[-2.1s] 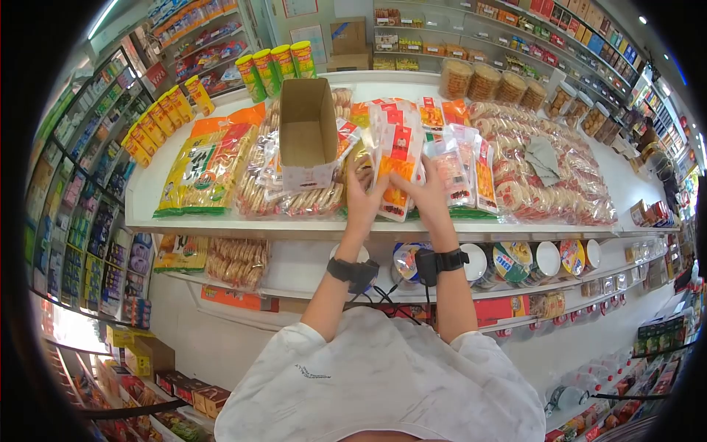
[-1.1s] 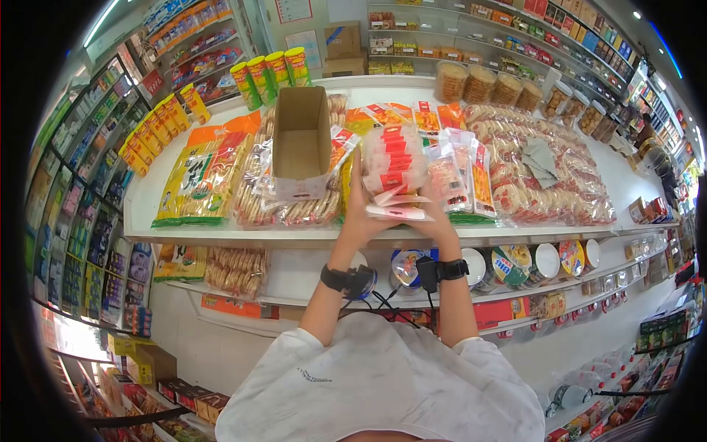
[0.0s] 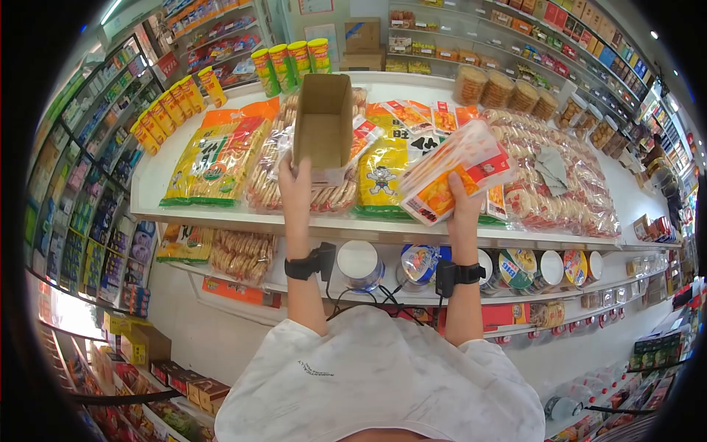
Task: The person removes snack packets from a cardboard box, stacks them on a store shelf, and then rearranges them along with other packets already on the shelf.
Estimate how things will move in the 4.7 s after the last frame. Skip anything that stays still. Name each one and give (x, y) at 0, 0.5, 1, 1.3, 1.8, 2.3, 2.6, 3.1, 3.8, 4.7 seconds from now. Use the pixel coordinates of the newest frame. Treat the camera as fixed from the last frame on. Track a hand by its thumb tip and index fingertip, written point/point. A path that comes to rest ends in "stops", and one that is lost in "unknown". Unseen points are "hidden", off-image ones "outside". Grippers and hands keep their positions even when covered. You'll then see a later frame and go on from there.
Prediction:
open brown cardboard box: (324, 127) (414, 133) (426, 150) (422, 153) (414, 159) (411, 155) (409, 156) (410, 162) (412, 171) (416, 161)
stack of orange-and-white snack packets: (455, 173) (481, 190) (463, 160) (426, 159) (435, 161) (436, 155) (432, 155) (405, 164) (403, 159) (409, 162)
left hand: (299, 157)/(292, 147) (366, 178)/(361, 153) (395, 195)/(390, 177) (395, 201)/(395, 184) (393, 198)/(391, 180) (393, 195)/(389, 181) (396, 196)/(390, 181) (411, 205)/(382, 175) (407, 198)/(382, 173) (407, 200)/(384, 177)
right hand: (448, 174)/(464, 161) (472, 205)/(492, 177) (442, 165)/(470, 151) (408, 165)/(436, 147) (429, 152)/(454, 140) (431, 151)/(452, 142) (427, 153)/(449, 144) (395, 169)/(422, 149) (402, 153)/(449, 112) (396, 179)/(407, 142)

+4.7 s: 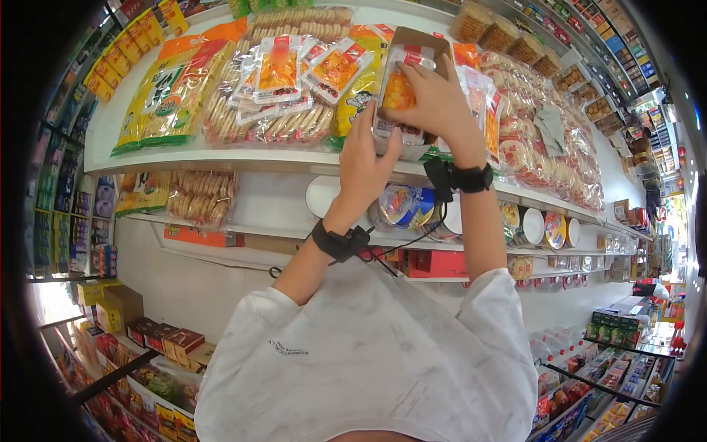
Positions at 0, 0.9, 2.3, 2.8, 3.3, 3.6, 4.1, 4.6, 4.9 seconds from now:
single orange-and-white snack packet: hidden hidden (476, 72) (417, 87) (410, 93) (409, 93) (409, 97) stops
left hand: (397, 135)/(371, 105) (398, 133)/(369, 101) (395, 132)/(369, 102) (422, 161)/(418, 112) (425, 156)/(429, 128) (418, 157)/(430, 134) (416, 162)/(427, 140) stops
right hand: (385, 108)/(403, 68) (416, 58)/(412, 47) (530, 32)/(527, 19) (444, 46)/(438, 36) (413, 92)/(422, 84) (404, 93)/(414, 83) (400, 71)/(413, 67) (388, 77)/(413, 72) (387, 79)/(413, 73)

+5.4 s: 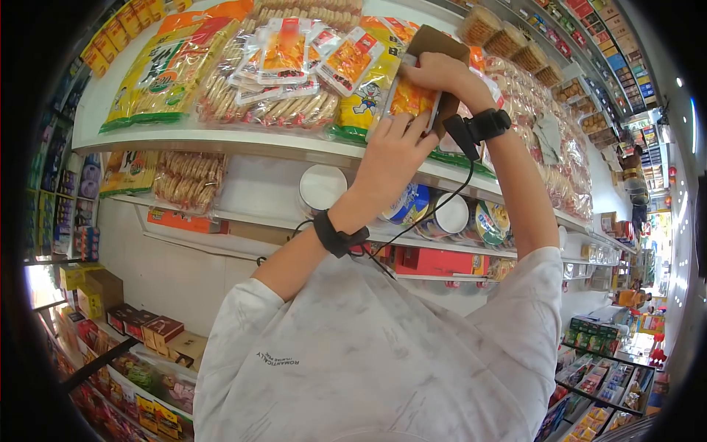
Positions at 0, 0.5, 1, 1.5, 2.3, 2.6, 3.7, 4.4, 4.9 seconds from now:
open brown cardboard box: (428, 85) (426, 85) (429, 85) (445, 72) (445, 72) (445, 72) (445, 72) (425, 73) (428, 82)
stack of orange-and-white snack packets: (414, 94) (411, 97) (416, 94) (430, 88) (435, 144) (441, 144) (341, 73) (383, 114) (349, 87)
single orange-and-white snack packet: (414, 94) (411, 97) (416, 94) (430, 88) hidden hidden hidden hidden hidden
left hand: (419, 153)/(432, 134) (418, 155)/(432, 137) (417, 155)/(431, 138) (429, 162)/(437, 126) (410, 160)/(424, 123) (413, 156)/(435, 128) (345, 76)/(326, 55) (408, 123)/(406, 89) (393, 92)/(383, 73)
right hand: (400, 68)/(422, 76) (390, 66)/(417, 69) (398, 64)/(418, 70) (426, 90)/(446, 53) (423, 160)/(474, 98) (416, 172)/(481, 106) (406, 120)/(441, 79) (420, 126)/(434, 91) (425, 126)/(451, 94)

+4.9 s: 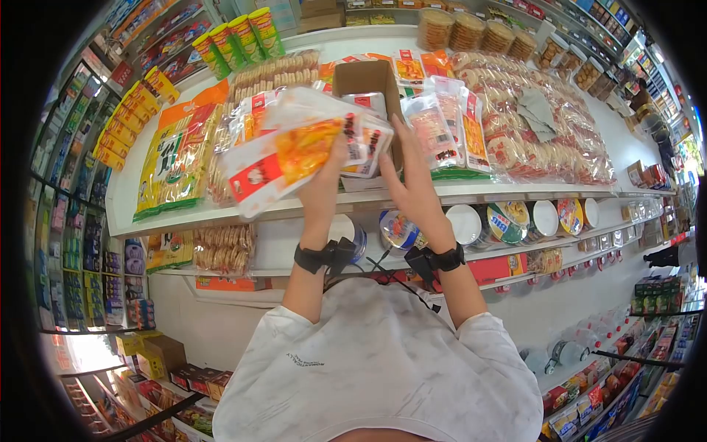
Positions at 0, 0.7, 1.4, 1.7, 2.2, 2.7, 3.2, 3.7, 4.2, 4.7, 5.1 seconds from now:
open brown cardboard box: (368, 119) (371, 109) (371, 109) (371, 109) (371, 109) (368, 122) (349, 120) (357, 120) (377, 127) (378, 133) (385, 139)
stack of orange-and-white snack packets: (307, 149) (308, 153) (312, 162) (324, 174) (335, 156) (459, 94) (402, 103) (410, 121) stops
left hand: (341, 141)/(329, 127) (287, 159)/(300, 139) (322, 188)/(313, 165) (357, 214)/(347, 177) (317, 185)/(313, 165) (342, 160)/(334, 123) (336, 175)/(327, 136) (346, 179)/(334, 140) (356, 195)/(349, 153) (353, 198)/(349, 157) (351, 198)/(348, 163)
right hand: (383, 159)/(398, 119) (337, 186)/(391, 110) (340, 189)/(386, 125) (367, 223)/(376, 171) (371, 207)/(378, 164) (463, 128)/(477, 120) (407, 126)/(428, 119) (440, 113)/(450, 98) (347, 127)/(345, 93) (345, 126)/(349, 97) (352, 126)/(360, 109)

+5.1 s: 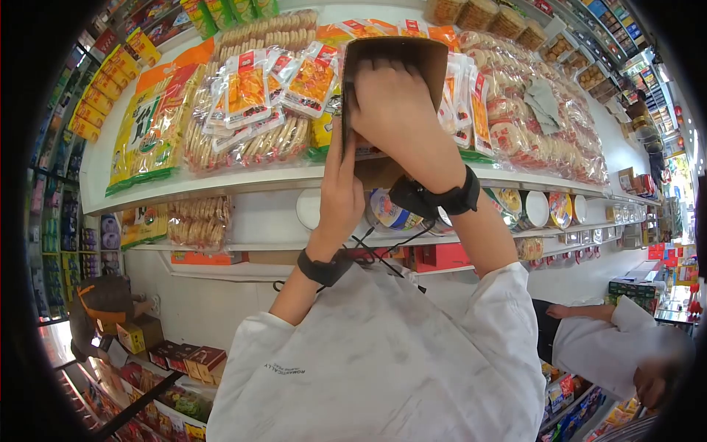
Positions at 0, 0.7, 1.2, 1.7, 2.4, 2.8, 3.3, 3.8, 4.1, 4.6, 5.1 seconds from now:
open brown cardboard box: (392, 110) (379, 96) (368, 90) (349, 80) (350, 87) (358, 85) (372, 73) stops
stack of orange-and-white snack packets: (455, 97) (455, 97) (455, 97) (423, 91) (423, 85) (445, 75) (404, 66) (365, 69) (350, 75) (350, 73) (313, 85)
left hand: (347, 173)/(348, 133) (346, 167)/(350, 123) (342, 155)/(349, 115) (321, 126)/(318, 89) (325, 131)/(323, 91) (329, 121)/(326, 84) (385, 156)/(387, 120) (362, 140)/(341, 96) (365, 140)/(336, 102) (331, 126)/(340, 106) (311, 138)/(308, 113)
right hand: (357, 91)/(368, 74) (355, 104)/(363, 86) (422, 85)/(407, 62) (441, 115)/(454, 101) (387, 104)/(408, 86) (466, 102)/(477, 94) (428, 118)/(439, 97) (419, 120)/(428, 103) (407, 129)/(425, 109) (401, 129)/(412, 97) (376, 153)/(385, 106)

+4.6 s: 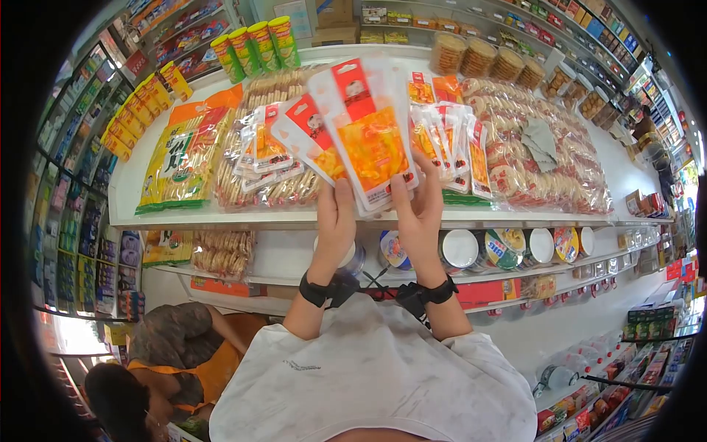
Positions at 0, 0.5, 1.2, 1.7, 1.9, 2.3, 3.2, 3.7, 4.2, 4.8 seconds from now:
stack of orange-and-white snack packets: (353, 135) (325, 144) (316, 149) (309, 158) (309, 157) (377, 122) (362, 137) (355, 140) (367, 138) (366, 140)
left hand: (339, 178)/(348, 161) (325, 187)/(323, 165) (330, 176)/(307, 153) (317, 185)/(303, 161) (316, 184)/(312, 160) (338, 174)/(316, 140) (371, 184)/(341, 148) (361, 186)/(356, 159) (357, 179)/(361, 170) (355, 181)/(359, 167)
right hand: (395, 180)/(406, 152) (375, 201)/(380, 162) (356, 200)/(371, 154) (341, 207)/(354, 155) (338, 212)/(352, 155) (378, 173)/(412, 129) (363, 160)/(381, 131) (365, 171)/(377, 151) (379, 162)/(384, 145) (384, 157)/(386, 142)

